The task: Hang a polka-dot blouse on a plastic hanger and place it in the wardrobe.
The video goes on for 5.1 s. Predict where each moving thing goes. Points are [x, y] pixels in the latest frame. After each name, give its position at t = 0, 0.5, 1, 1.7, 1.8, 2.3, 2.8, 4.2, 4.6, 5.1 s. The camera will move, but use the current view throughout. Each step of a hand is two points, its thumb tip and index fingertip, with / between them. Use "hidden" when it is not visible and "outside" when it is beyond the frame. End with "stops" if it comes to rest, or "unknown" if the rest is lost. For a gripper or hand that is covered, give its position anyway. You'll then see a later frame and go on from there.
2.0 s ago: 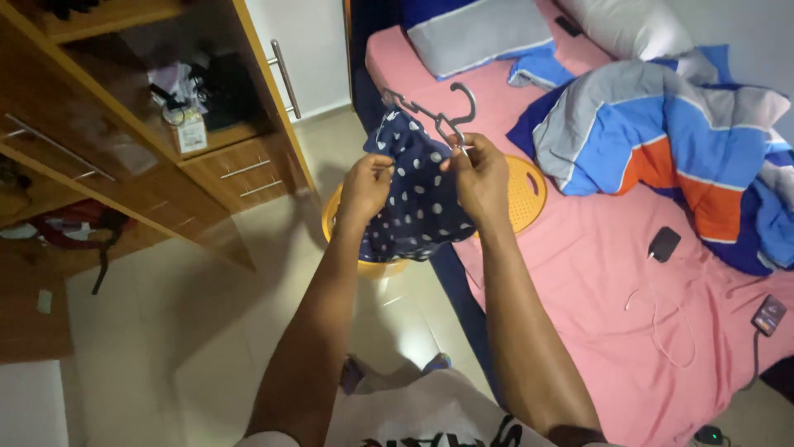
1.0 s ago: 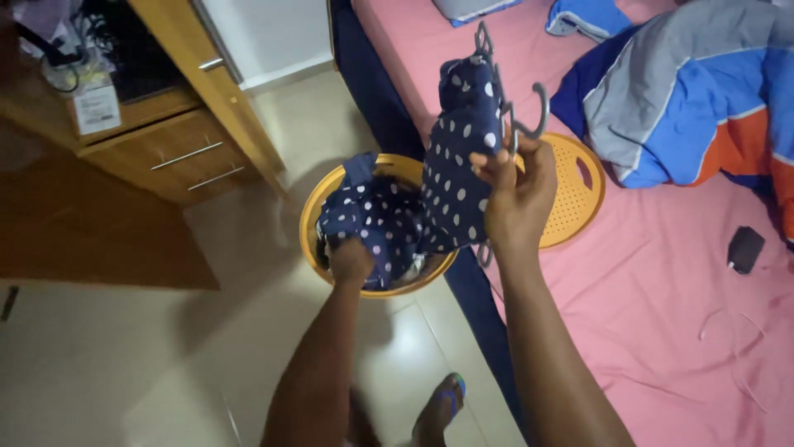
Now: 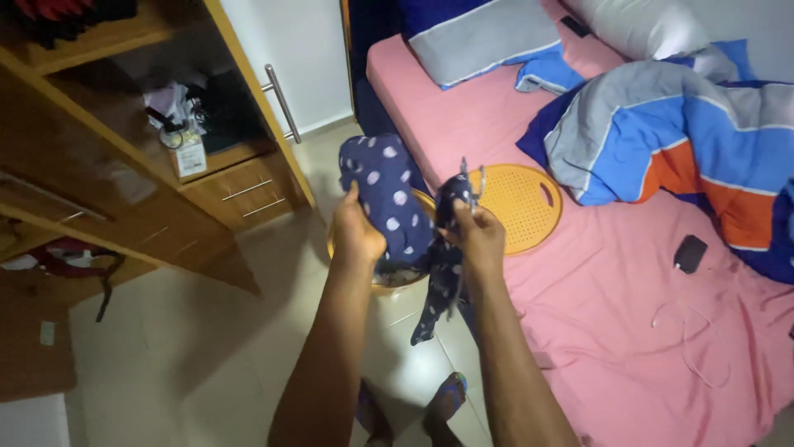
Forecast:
grey plastic hanger: [473, 205] [481, 173] [488, 153] [519, 146] [495, 153] [447, 170] [466, 160] [432, 180] [445, 162] [381, 179]
navy shorts with white polka dots: [444, 261] [440, 298] [440, 322] [461, 282] [448, 296] [431, 297] [427, 318] [412, 309] [434, 310] [393, 316]
navy blouse with pinkish polka dots: [387, 199] [412, 205] [407, 209] [387, 240] [373, 250] [383, 247] [383, 236] [301, 257] [278, 269] [312, 269]
left hand: [354, 180]/[371, 169] [403, 199]/[405, 177] [391, 234]/[402, 225] [329, 195]/[349, 181] [331, 190]/[342, 166] [368, 193]/[369, 166] [347, 202]/[366, 202] [241, 216]/[231, 243] [320, 214]/[307, 229] [277, 170]/[306, 163]
right hand: [461, 202]/[456, 211] [470, 180]/[461, 185] [480, 164]/[466, 177] [511, 156]/[513, 174] [483, 162]/[489, 173] [426, 177]/[415, 179] [447, 170]/[440, 161] [413, 204]/[431, 187] [430, 189]/[442, 172] [360, 200]/[379, 201]

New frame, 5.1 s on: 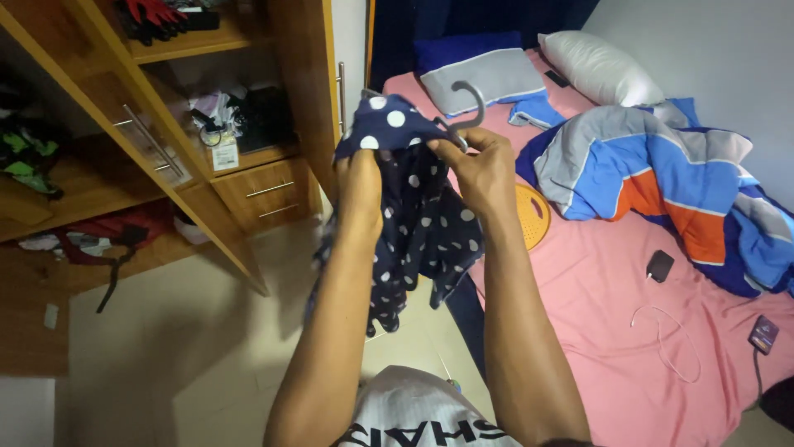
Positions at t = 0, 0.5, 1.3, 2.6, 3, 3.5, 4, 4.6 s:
grey plastic hanger: [452, 132] [467, 130] [531, 97] [467, 178] [450, 175] [464, 199] [451, 214] [438, 230]
navy shorts with white polka dots: [449, 236] [456, 237] [496, 179] [434, 208] [412, 210] [431, 224] [412, 223] [403, 249]
navy blouse with pinkish polka dots: [391, 199] [411, 185] [457, 114] [444, 252] stops
left hand: [371, 127]/[386, 130] [438, 164]/[426, 150] [424, 51]/[435, 56] [414, 167]/[420, 166] [368, 168]/[385, 163] [405, 170]/[410, 168] [382, 203]/[383, 203] [382, 216]/[383, 214]
right hand: [436, 144]/[445, 150] [458, 137]/[457, 142] [528, 115]/[523, 108] [467, 185]/[465, 179] [455, 180]/[452, 176] [466, 213]/[468, 207] [448, 246]/[450, 244] [417, 250]/[402, 258]

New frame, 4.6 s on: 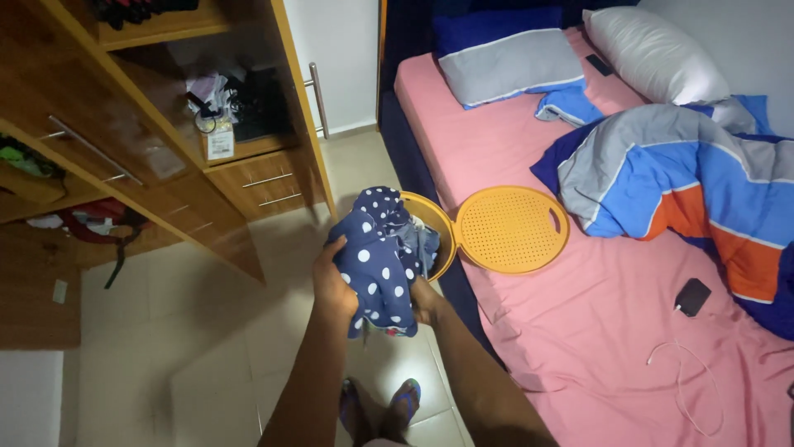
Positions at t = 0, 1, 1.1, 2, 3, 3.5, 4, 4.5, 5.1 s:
navy shorts with white polka dots: [376, 271] [383, 248] [385, 242] [346, 237] [438, 261] [389, 232] [401, 239] [417, 299] [429, 239]
left hand: [345, 240]/[352, 233] [334, 180]/[345, 186] [318, 183]/[328, 189] [486, 257]/[459, 243] [457, 402]/[482, 389] [298, 171]/[309, 169] [347, 197]/[347, 197] [375, 247]/[376, 253] [342, 235]/[362, 228]
right hand: [395, 269]/[381, 274] [392, 221]/[388, 200] [431, 211]/[428, 203] [381, 219]/[366, 209] [429, 190]/[416, 185] [463, 164]/[448, 161] [429, 179]/[416, 178] [426, 216]/[411, 206] [510, 147]/[491, 165]

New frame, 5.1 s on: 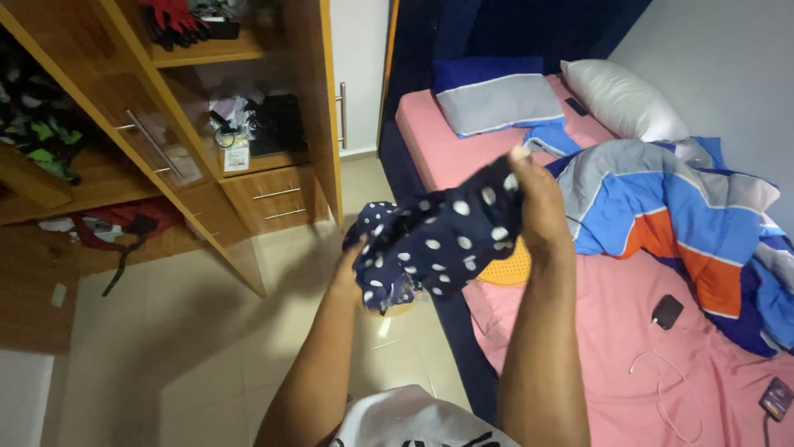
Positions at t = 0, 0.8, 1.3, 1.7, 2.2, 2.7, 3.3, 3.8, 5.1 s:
navy shorts with white polka dots: [444, 236] [415, 232] [428, 204] [456, 213] [434, 195] [412, 230] [345, 195] [360, 200] [421, 206]
left hand: [364, 236]/[381, 231] [443, 164]/[453, 168] [461, 209]/[429, 182] [454, 238]/[467, 229] [482, 265]/[494, 263] [362, 153]/[361, 160] [340, 137]/[350, 141] [371, 138]/[375, 145] [382, 232]/[380, 211]
right hand: [517, 155]/[501, 171] [416, 223]/[409, 212] [448, 191]/[464, 178] [465, 199]/[472, 178] [438, 171]/[420, 145] [421, 194]/[409, 182] [438, 182]/[431, 171] [364, 168]/[361, 157] [488, 108]/[495, 97]

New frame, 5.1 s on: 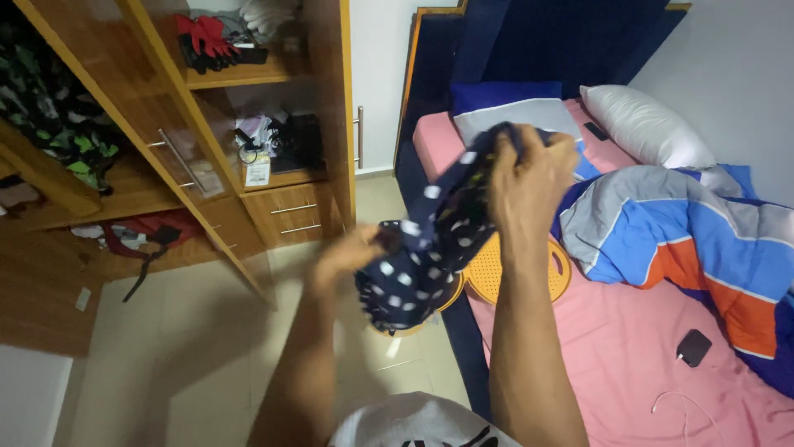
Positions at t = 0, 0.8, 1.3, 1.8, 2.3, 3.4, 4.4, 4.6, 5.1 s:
navy shorts with white polka dots: [434, 230] [347, 239] [389, 265] [412, 236] [407, 244] [415, 281] [430, 227] [428, 252] [407, 232]
left hand: [394, 253]/[394, 233] [392, 183]/[380, 193] [342, 206]/[329, 213] [328, 181]/[323, 206] [334, 192]/[325, 207] [427, 141]/[377, 120] [404, 174]/[415, 145] [434, 228]/[438, 206] [362, 173]/[379, 173]
right hand: [502, 138]/[510, 127] [382, 233]/[375, 214] [471, 172]/[488, 197] [521, 174]/[533, 208] [505, 169]/[512, 208] [478, 135]/[449, 175] [521, 108]/[486, 153] [519, 107]/[482, 146] [444, 208]/[439, 200]

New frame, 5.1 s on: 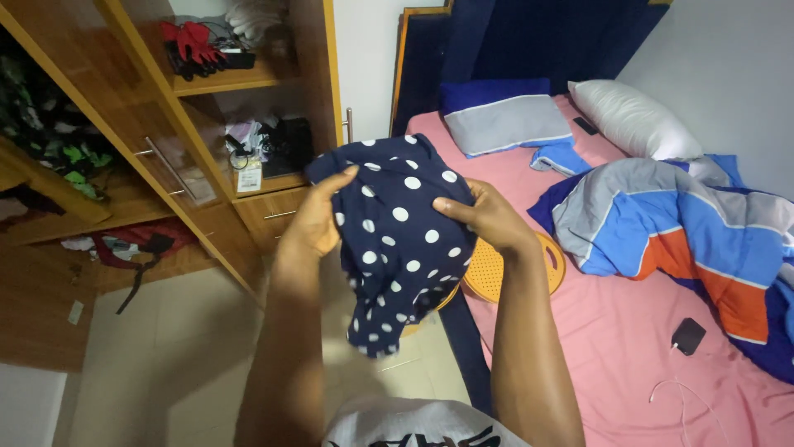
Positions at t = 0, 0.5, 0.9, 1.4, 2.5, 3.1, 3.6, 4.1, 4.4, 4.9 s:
grey plastic hanger: [427, 291] [427, 291] [427, 291] [427, 291] [400, 287] [409, 259] [426, 202] [451, 208] [458, 180] [487, 157]
navy shorts with white polka dots: [399, 230] [419, 212] [421, 225] [436, 215] [454, 245] [466, 248] [448, 240] [427, 283] [485, 247] [439, 222]
left hand: [352, 173]/[369, 173] [382, 195]/[396, 191] [383, 174]/[394, 178] [407, 202]/[404, 194] [412, 304]/[408, 304] [412, 272]/[413, 274] [412, 247]/[412, 241] [431, 240]/[438, 221] [442, 221]/[443, 205] [420, 213]/[443, 239]
right hand: [435, 204]/[430, 197] [460, 171]/[445, 165] [461, 211]/[457, 191] [450, 204]/[454, 190] [466, 230]/[473, 220] [485, 236]/[493, 228] [427, 256]/[435, 241] [420, 262]/[415, 254] [449, 203]/[448, 194] [485, 173]/[477, 158]

